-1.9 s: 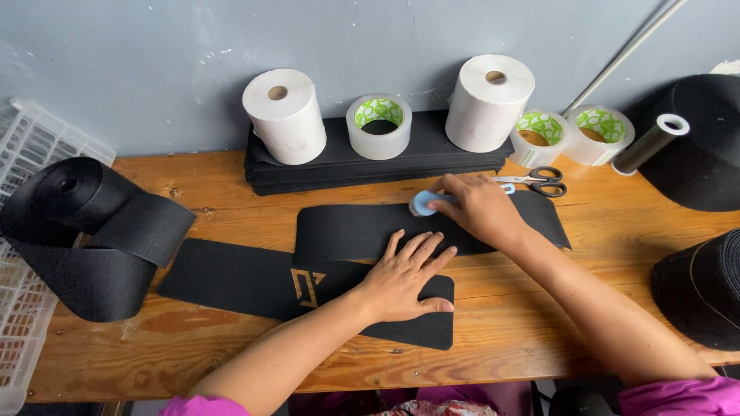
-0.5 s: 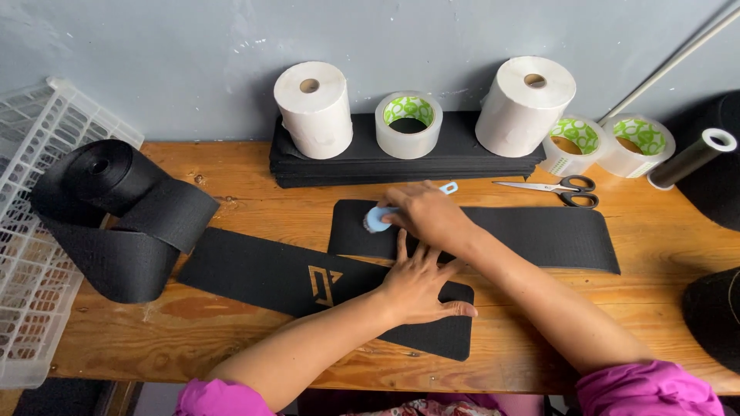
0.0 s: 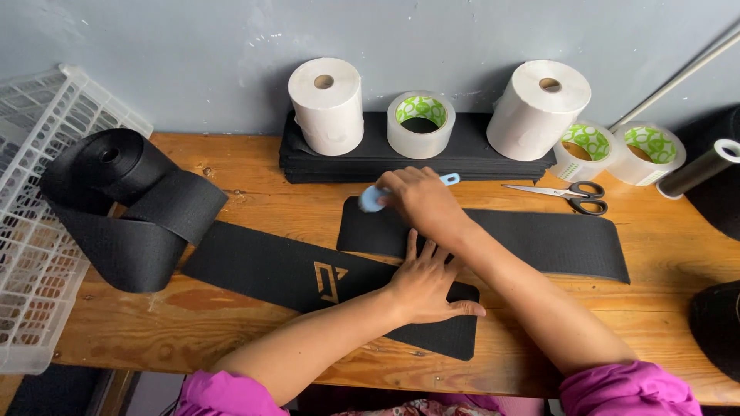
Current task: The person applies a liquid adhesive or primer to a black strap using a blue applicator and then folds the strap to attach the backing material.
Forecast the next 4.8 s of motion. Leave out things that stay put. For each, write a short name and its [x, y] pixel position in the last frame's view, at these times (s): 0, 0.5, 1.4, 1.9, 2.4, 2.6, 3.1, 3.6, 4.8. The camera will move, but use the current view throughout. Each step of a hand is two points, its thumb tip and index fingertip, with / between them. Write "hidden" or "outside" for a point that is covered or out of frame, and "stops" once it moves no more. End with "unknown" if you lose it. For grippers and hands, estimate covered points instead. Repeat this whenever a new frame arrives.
light blue applicator brush: [391, 194] [370, 205] [367, 229] [422, 209] [421, 209] [435, 208] [453, 204] [528, 200] [475, 211]
plain black strap: [483, 238] [483, 238] [483, 234] [485, 227] [493, 235] [497, 232] [495, 229] [493, 233] [431, 231]
left hand: [483, 312]/[470, 252] [490, 313]/[467, 252] [476, 303]/[471, 247] [479, 303]/[463, 241] [385, 224]/[387, 208] [391, 236]/[394, 201] [395, 236]/[394, 201] [392, 232]/[395, 202] [333, 226]/[324, 189]
right hand: [379, 199]/[384, 189] [360, 208]/[363, 199] [351, 234]/[354, 224] [410, 214]/[413, 205] [409, 215]/[411, 202] [423, 211]/[424, 201] [444, 208]/[441, 199] [512, 204]/[509, 189] [462, 212]/[462, 199]

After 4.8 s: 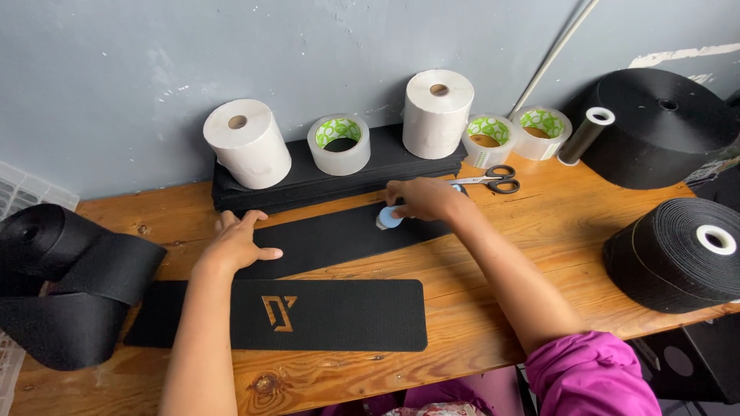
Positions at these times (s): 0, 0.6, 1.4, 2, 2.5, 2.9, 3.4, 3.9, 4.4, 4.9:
light blue applicator brush: [407, 210] [418, 213] [466, 204] [469, 210] [469, 206] [466, 209] [466, 211] [466, 206] [445, 201] [452, 209]
left hand: [278, 254]/[263, 221] [261, 254]/[249, 222] [261, 254]/[256, 225] [261, 255]/[257, 226] [259, 252]/[254, 224] [407, 273]/[409, 236] [406, 274]/[409, 240] [405, 274]/[408, 240] [404, 273]/[408, 240] [401, 275]/[395, 234]
right hand: [395, 214]/[394, 203] [407, 217]/[403, 207] [454, 206]/[455, 200] [455, 215]/[457, 207] [457, 210]/[457, 204] [451, 214]/[452, 206] [449, 215]/[450, 210] [454, 209]/[455, 203] [431, 204]/[434, 193] [440, 213]/[439, 206]

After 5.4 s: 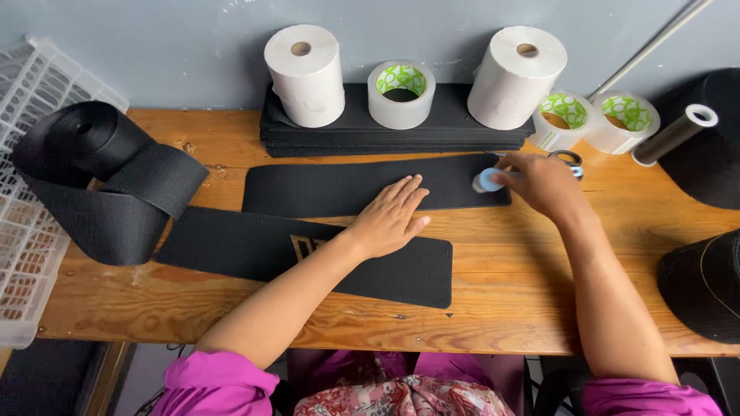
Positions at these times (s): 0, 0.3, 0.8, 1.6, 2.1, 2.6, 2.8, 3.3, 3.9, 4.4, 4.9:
light blue applicator brush: [510, 178] [485, 189] [480, 183] [519, 154] [509, 159] [477, 161] [469, 169] [480, 166] [504, 159] [538, 173] [575, 181]
plain black strap: [379, 186] [379, 186] [397, 196] [411, 201] stops
left hand: [429, 221]/[427, 193] [416, 216]/[431, 193] [413, 219]/[437, 200] [423, 229]/[437, 206] [424, 229]/[438, 205] [423, 228]/[436, 203] [423, 229]/[437, 202] [422, 229]/[436, 202] [423, 229]/[436, 203] [423, 229]/[434, 203] [419, 220]/[427, 200]
right hand: [495, 179]/[499, 169] [466, 192]/[468, 180] [463, 184]/[465, 173] [503, 151]/[511, 142] [492, 157]/[501, 146] [465, 168]/[469, 153] [459, 172]/[458, 157] [468, 169]/[468, 154] [490, 157]/[498, 145] [519, 168]/[525, 167] [546, 175]/[559, 176]

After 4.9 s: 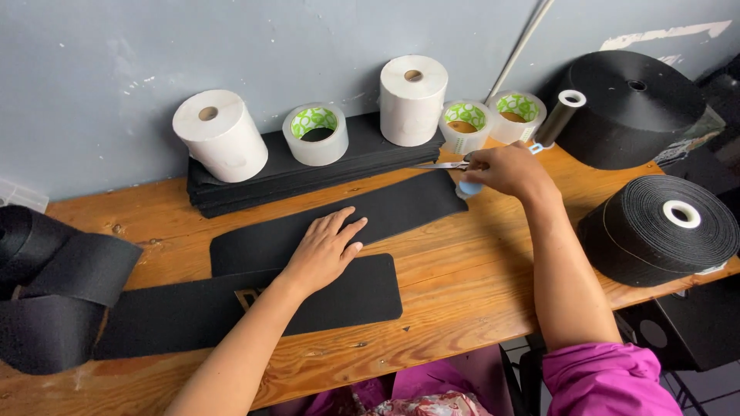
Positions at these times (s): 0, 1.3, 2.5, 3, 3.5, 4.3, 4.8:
light blue applicator brush: [488, 176] [450, 171] [421, 186] [420, 187] [395, 191] [427, 167] [430, 167]
plain black strap: [342, 222] [308, 228] [294, 231] [289, 234] [289, 234] [298, 230] [297, 231]
left hand: [359, 245]/[364, 224] [341, 242]/[359, 220] [354, 242]/[366, 225] stops
right hand: [462, 177]/[475, 175] [429, 170]/[437, 169] [397, 190]/[409, 185] [398, 190]/[407, 184] [385, 195]/[380, 180] [411, 171]/[411, 158] [418, 169]/[414, 157]

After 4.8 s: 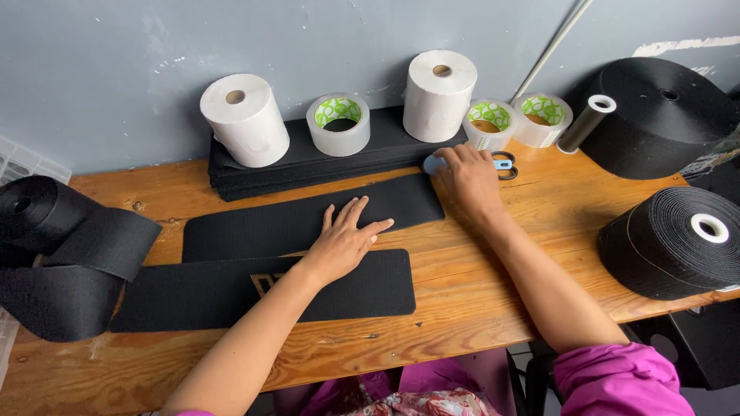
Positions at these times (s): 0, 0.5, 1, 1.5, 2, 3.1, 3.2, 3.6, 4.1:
light blue applicator brush: [453, 165] [447, 168] [454, 167] [459, 165] [466, 157] [424, 172] [435, 166] [418, 166] [416, 166]
right hand: [441, 167]/[437, 154] [431, 172]/[429, 160] [438, 168]/[436, 157] [447, 166]/[445, 155] [458, 159]/[457, 148] [414, 187]/[415, 177] [430, 178]/[427, 167] [409, 184]/[410, 175] [411, 183]/[409, 173]

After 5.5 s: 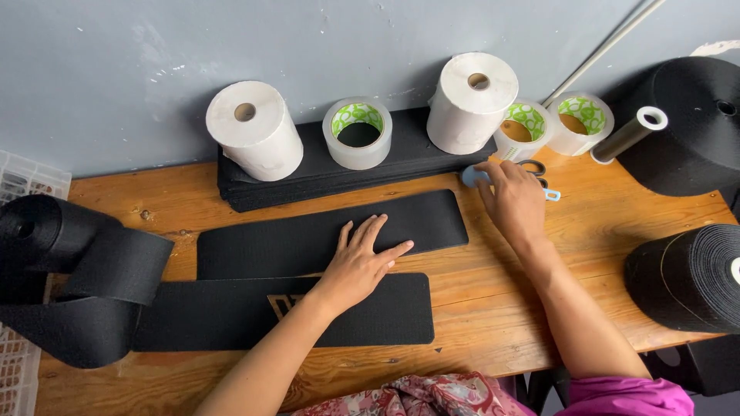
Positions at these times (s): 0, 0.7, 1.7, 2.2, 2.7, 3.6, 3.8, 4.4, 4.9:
light blue applicator brush: [495, 181] [523, 198] [526, 211] stops
plain black strap: [333, 237] [333, 237] [358, 224] [370, 235] [360, 231] [362, 221] [366, 223] [354, 230] [346, 233]
left hand: [388, 262]/[409, 246] [389, 263]/[410, 247] [322, 235]/[315, 188] [259, 253]/[252, 240] [233, 237]/[219, 242] [230, 240]/[227, 224] [235, 243]/[227, 230] [226, 238]/[218, 233] [221, 238]/[208, 233]
right hand: [481, 181]/[480, 169] [518, 187]/[515, 180] [466, 205]/[478, 200] [477, 194]/[487, 183] [482, 209]/[475, 188] [480, 192]/[477, 190] [483, 194]/[481, 191] [472, 204]/[467, 199] [441, 257]/[431, 190]

